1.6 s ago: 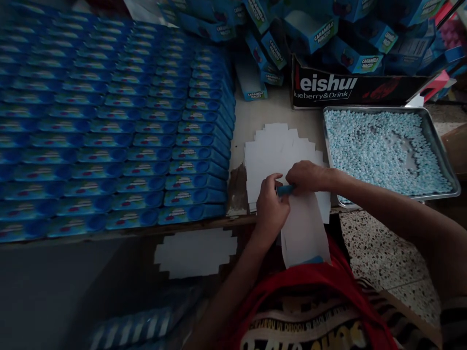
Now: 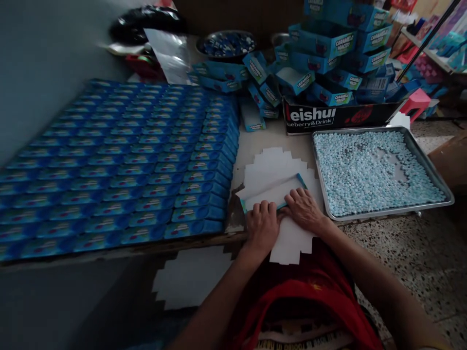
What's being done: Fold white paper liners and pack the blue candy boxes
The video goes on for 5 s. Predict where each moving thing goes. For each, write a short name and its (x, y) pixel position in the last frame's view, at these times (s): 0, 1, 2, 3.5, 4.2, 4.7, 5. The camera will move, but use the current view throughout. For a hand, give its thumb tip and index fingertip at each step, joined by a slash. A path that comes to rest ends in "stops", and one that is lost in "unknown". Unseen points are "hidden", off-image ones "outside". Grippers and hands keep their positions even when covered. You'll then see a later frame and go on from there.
white and blue carton blank: (273, 195) (279, 214) (278, 196) hidden hidden hidden hidden
white and blue carton blank: hidden hidden hidden (287, 206) (281, 199) (289, 230) (283, 221)
left hand: (282, 215)/(274, 213) (275, 190)/(276, 189) (281, 214)/(276, 208) (286, 192)/(275, 168) (270, 166)/(266, 162) (249, 187)/(261, 173) (255, 188)/(266, 174)
right hand: (281, 211)/(288, 205) (301, 196)/(296, 203) (285, 214)/(289, 210) (303, 181)/(304, 165) (309, 173)/(309, 154) (305, 178)/(304, 176) (297, 180)/(292, 172)

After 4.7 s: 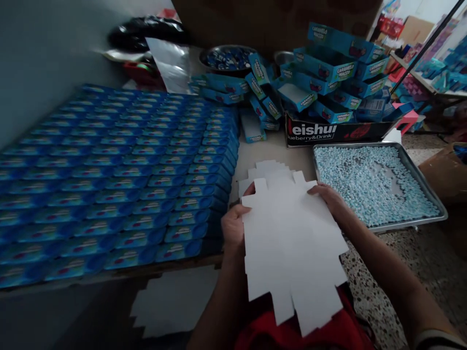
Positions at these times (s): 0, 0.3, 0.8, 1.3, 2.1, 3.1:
white and blue carton blank: (293, 248) (286, 237) (295, 254) (299, 251) (298, 248) (286, 252)
left hand: (253, 204)/(265, 187) (258, 204)/(269, 187) (271, 211)/(271, 201) (272, 196)/(277, 201) (272, 211)/(271, 199) (261, 284)/(254, 262)
right hand: (309, 193)/(307, 190) (300, 194)/(295, 186) (297, 205)/(292, 204) (299, 205)/(296, 199) (282, 206)/(280, 204) (274, 207)/(276, 205)

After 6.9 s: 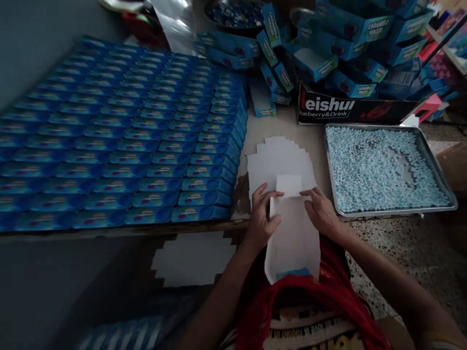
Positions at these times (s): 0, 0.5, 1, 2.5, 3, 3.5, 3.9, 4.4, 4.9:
white and blue carton blank: (293, 231) (297, 229) (297, 234) (293, 221) (290, 186) (286, 183) (287, 177) (289, 175) (283, 178)
left hand: (276, 216)/(282, 197) (282, 198)/(275, 190) (279, 206)/(286, 203) (301, 266)/(294, 270) (285, 216)/(287, 221) (286, 229)/(288, 216) (283, 209)/(284, 193) (292, 194)/(286, 193) (283, 181)/(277, 186)
right hand: (307, 201)/(300, 197) (303, 197)/(299, 178) (288, 199)/(290, 195) (274, 198)/(275, 191) (300, 219)/(298, 221) (297, 219)/(294, 222) (314, 188)/(315, 193) (331, 178)/(320, 172) (303, 196)/(297, 187)

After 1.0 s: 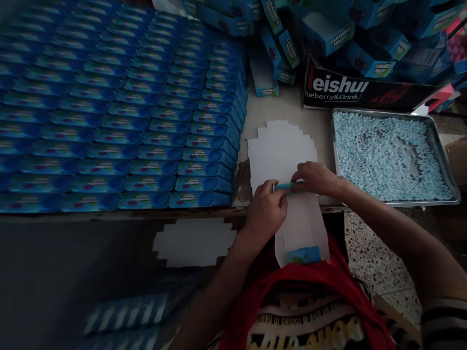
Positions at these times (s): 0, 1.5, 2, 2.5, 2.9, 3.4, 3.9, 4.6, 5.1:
white and blue carton blank: (301, 224) (296, 210) (295, 175) (290, 172) (292, 165) (294, 163) (287, 166) stops
left hand: (283, 195)/(290, 192) (303, 254)/(297, 257) (289, 205)/(290, 210) (289, 217)/(291, 205) (288, 198)/(288, 182) (297, 183)/(291, 181) (287, 169)/(280, 174) (290, 183)/(282, 182) (287, 183)/(288, 182)
right hand: (292, 188)/(294, 184) (278, 187)/(279, 179) (304, 209)/(302, 211) (300, 208)/(298, 211) (319, 178)/(319, 183) (338, 168)/(327, 162) (307, 185)/(301, 176) (293, 181)/(301, 177) (290, 183)/(300, 178)

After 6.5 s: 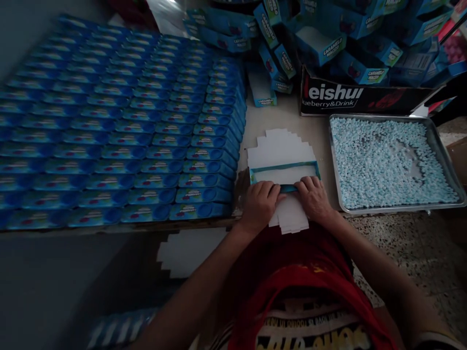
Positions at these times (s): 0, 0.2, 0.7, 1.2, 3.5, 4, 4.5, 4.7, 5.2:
stack of white carton blanks: (282, 152) (282, 152) (282, 152) (282, 152) (159, 257) (170, 255) (184, 252) stops
blue display tray: hidden hidden hidden hidden hidden hidden (254, 70) (284, 111) (302, 152)
blue display tray: (233, 23) (233, 23) (233, 23) (233, 23) (233, 23) (233, 23) (233, 23) (229, 24) outside
blue display tray: (226, 41) (226, 41) (226, 41) (226, 41) (226, 41) (226, 41) (226, 41) (225, 39) (195, 15)
left hand: (283, 193)/(277, 189) (283, 197)/(275, 192) (279, 193)/(278, 191) (281, 194)/(280, 194) (130, 306)/(124, 311) unknown
right hand: (294, 194)/(295, 189) (290, 194)/(296, 189) (291, 192)/(297, 188) (305, 194)/(301, 194) (263, 233)/(260, 227) (289, 172)/(288, 159) (278, 75)/(273, 69) (311, 127)/(299, 114) (278, 111)/(278, 111)

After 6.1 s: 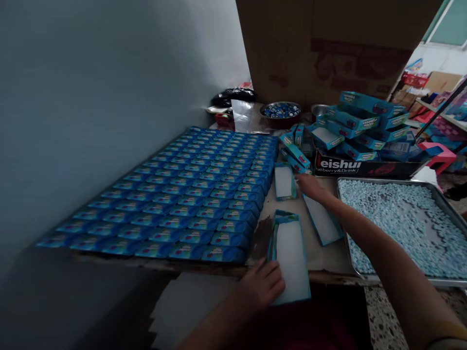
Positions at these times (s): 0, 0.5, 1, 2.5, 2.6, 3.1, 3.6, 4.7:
blue display tray: (290, 261) (288, 246) (300, 242) (296, 229) stops
blue display tray: (279, 243) (277, 234) (278, 232) (263, 232) stops
bunch of blue candy boxes: hidden hidden (227, 247) (225, 243) (224, 243) (221, 252) (300, 192) (320, 184)
left hand: (275, 280)/(279, 286) (273, 270)/(274, 274) (271, 269)/(281, 246) (185, 280)/(183, 279) (176, 282)/(173, 282) (242, 301)/(247, 299) (329, 227)/(336, 222) (246, 301)/(259, 295)
right hand: (300, 182)/(296, 179) (294, 171)/(296, 167) (313, 225)/(311, 199) (206, 267)/(225, 223) (203, 270)/(221, 228) (216, 270)/(207, 229) (292, 214)/(290, 167) (219, 229)/(234, 196)

